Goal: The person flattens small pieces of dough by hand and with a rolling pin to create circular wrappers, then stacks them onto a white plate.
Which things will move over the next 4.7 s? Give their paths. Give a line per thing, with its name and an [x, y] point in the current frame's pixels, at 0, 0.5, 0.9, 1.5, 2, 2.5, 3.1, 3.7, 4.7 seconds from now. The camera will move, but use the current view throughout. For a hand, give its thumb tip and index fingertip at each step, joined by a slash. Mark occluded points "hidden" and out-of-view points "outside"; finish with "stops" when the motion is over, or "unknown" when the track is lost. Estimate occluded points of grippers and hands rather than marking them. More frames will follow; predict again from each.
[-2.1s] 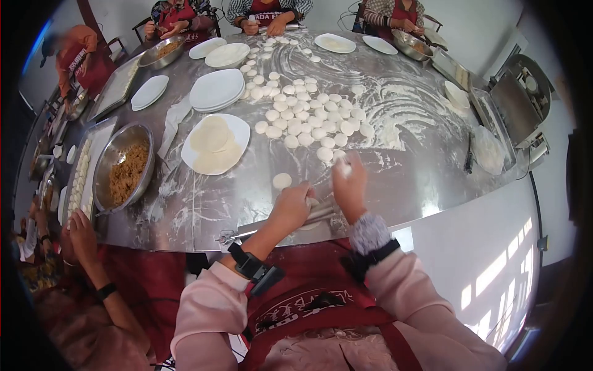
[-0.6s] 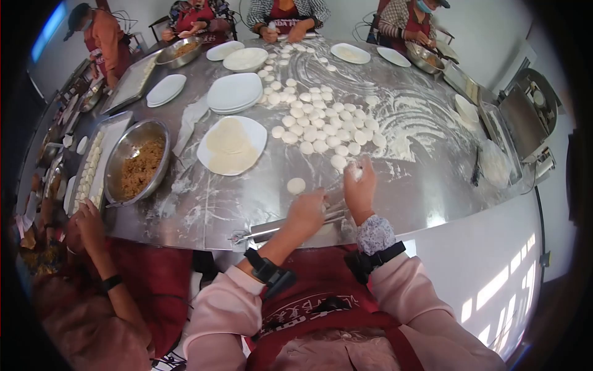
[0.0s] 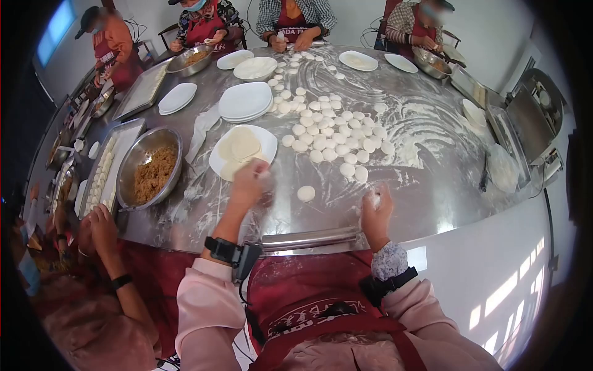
steel rolling pin with white handle: [309, 239] [317, 242] [309, 242] [319, 240] [315, 244] [313, 243] [311, 233] [303, 225] [310, 230]
white dough piece: [306, 193] [329, 205] [205, 207] [334, 185] [333, 225] [335, 226] [336, 221] [335, 225] [336, 216]
left hand: [267, 175]/[265, 167] [327, 205]/[324, 196] [204, 207]/[201, 202] [329, 184]/[327, 178] [330, 219]/[328, 214] [333, 216]/[331, 214] [330, 214]/[330, 211] [335, 205]/[334, 202] [330, 206]/[332, 202]
right hand: [365, 194]/[371, 187] [367, 199]/[371, 197] [367, 201]/[369, 200] [368, 199]/[372, 198] [371, 200]/[373, 202] [367, 204]/[371, 203] [360, 184]/[366, 180] [351, 168]/[358, 166] [358, 179]/[364, 178]

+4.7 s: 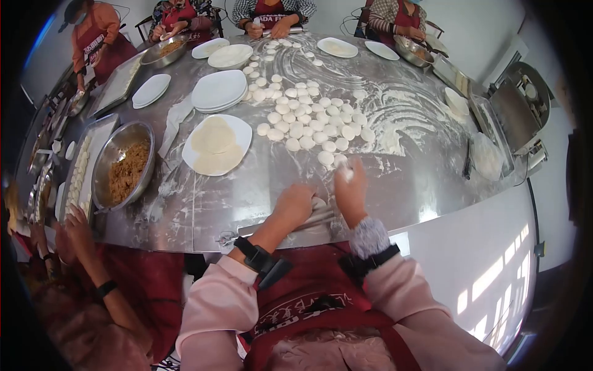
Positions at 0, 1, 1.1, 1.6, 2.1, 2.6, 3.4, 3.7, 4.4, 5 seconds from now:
steel rolling pin with white handle: [289, 224] [292, 231] [294, 234] [293, 234] [291, 230] [288, 225] [290, 237] [300, 235] [295, 235] [281, 220]
white dough piece: [316, 207] [309, 210] [308, 214] [309, 211] [309, 208] [310, 212] [282, 193] [216, 138] stops
white dough piece: [340, 160] [340, 160] [340, 160] [340, 160] [340, 160] [340, 160] [340, 160] [340, 160] [272, 194] [299, 207]
white dough piece: [325, 158] [325, 158] [325, 158] [325, 158] [325, 158] [325, 158] [325, 158] [325, 158] [275, 174] [274, 173]
left hand: [309, 197]/[310, 192] [301, 200]/[303, 195] [301, 201]/[304, 199] [301, 200]/[305, 196] [303, 201]/[306, 195] [306, 201]/[307, 196] [278, 185]/[274, 174] [281, 156]/[281, 140] [273, 192]/[272, 181] [311, 196]/[308, 193]
right hand: [337, 168]/[344, 167] [345, 185]/[351, 182] [346, 186]/[351, 185] [346, 187]/[351, 188] [344, 178]/[350, 177] [339, 173]/[345, 170] [355, 196]/[358, 194] [350, 191]/[354, 191] [352, 190]/[355, 192] [326, 151]/[334, 149]

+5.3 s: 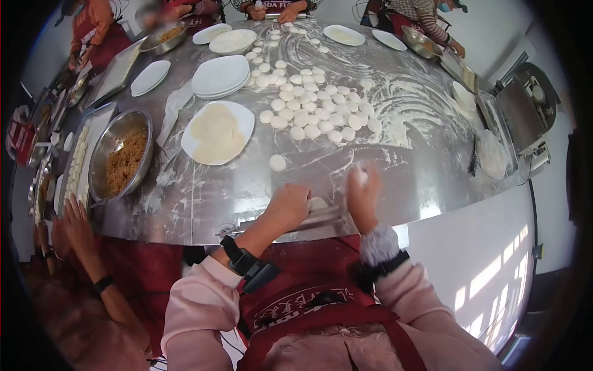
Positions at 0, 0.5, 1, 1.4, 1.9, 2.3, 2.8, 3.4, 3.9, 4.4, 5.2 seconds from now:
steel rolling pin with white handle: [293, 221] [293, 216] [290, 214] [297, 234] [295, 227] [296, 228] [297, 229] [289, 214] [286, 210] [288, 214] [289, 226]
white dough piece: [317, 205] [317, 202] [313, 205] [308, 205] [311, 205] [307, 205] [307, 203] [314, 197] [311, 212] [309, 216] [265, 163]
left hand: [312, 202]/[307, 198] [310, 196]/[308, 192] [312, 193]/[312, 189] [297, 197]/[299, 194] [302, 196]/[302, 190] [301, 192]/[303, 187] [300, 189]/[304, 184] [312, 192]/[313, 187] [314, 183]/[317, 179] [313, 190]/[315, 185] [257, 159]/[255, 151]
right hand: [350, 173]/[356, 172] [347, 161]/[353, 158] [341, 153]/[347, 152] [357, 185]/[359, 187] [351, 177]/[356, 175] [353, 182]/[357, 182] [354, 175]/[358, 173] [342, 157]/[348, 157] [334, 143]/[343, 136] [340, 148]/[347, 145] [353, 176]/[357, 173]

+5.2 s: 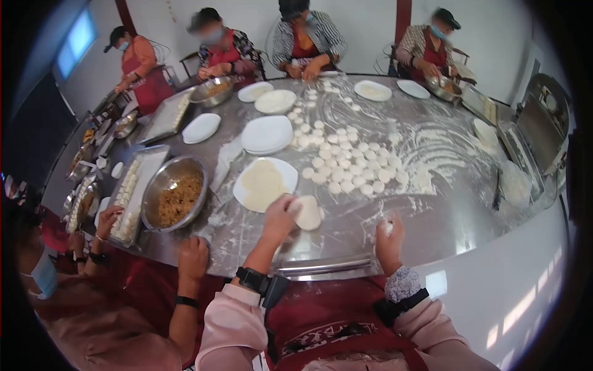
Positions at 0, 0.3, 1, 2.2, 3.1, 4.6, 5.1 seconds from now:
steel rolling pin with white handle: [324, 265] [325, 262] [339, 260] [325, 252] stops
white dough piece: [307, 212] [263, 181] [263, 181] hidden hidden hidden hidden
white dough piece: [317, 213] [317, 213] [330, 226] hidden hidden [350, 253] [347, 254]
left hand: [300, 209]/[299, 202] [303, 217]/[302, 202] [327, 225]/[328, 217] [352, 234]/[348, 230] [351, 238]/[351, 234] [349, 231]/[350, 227] [347, 231]/[349, 229]
right hand: [380, 222]/[384, 219] [376, 219]/[384, 208] [381, 219]/[389, 210] [367, 204]/[372, 200] [370, 204]/[377, 202] [370, 201]/[375, 200] [369, 200]/[375, 197]

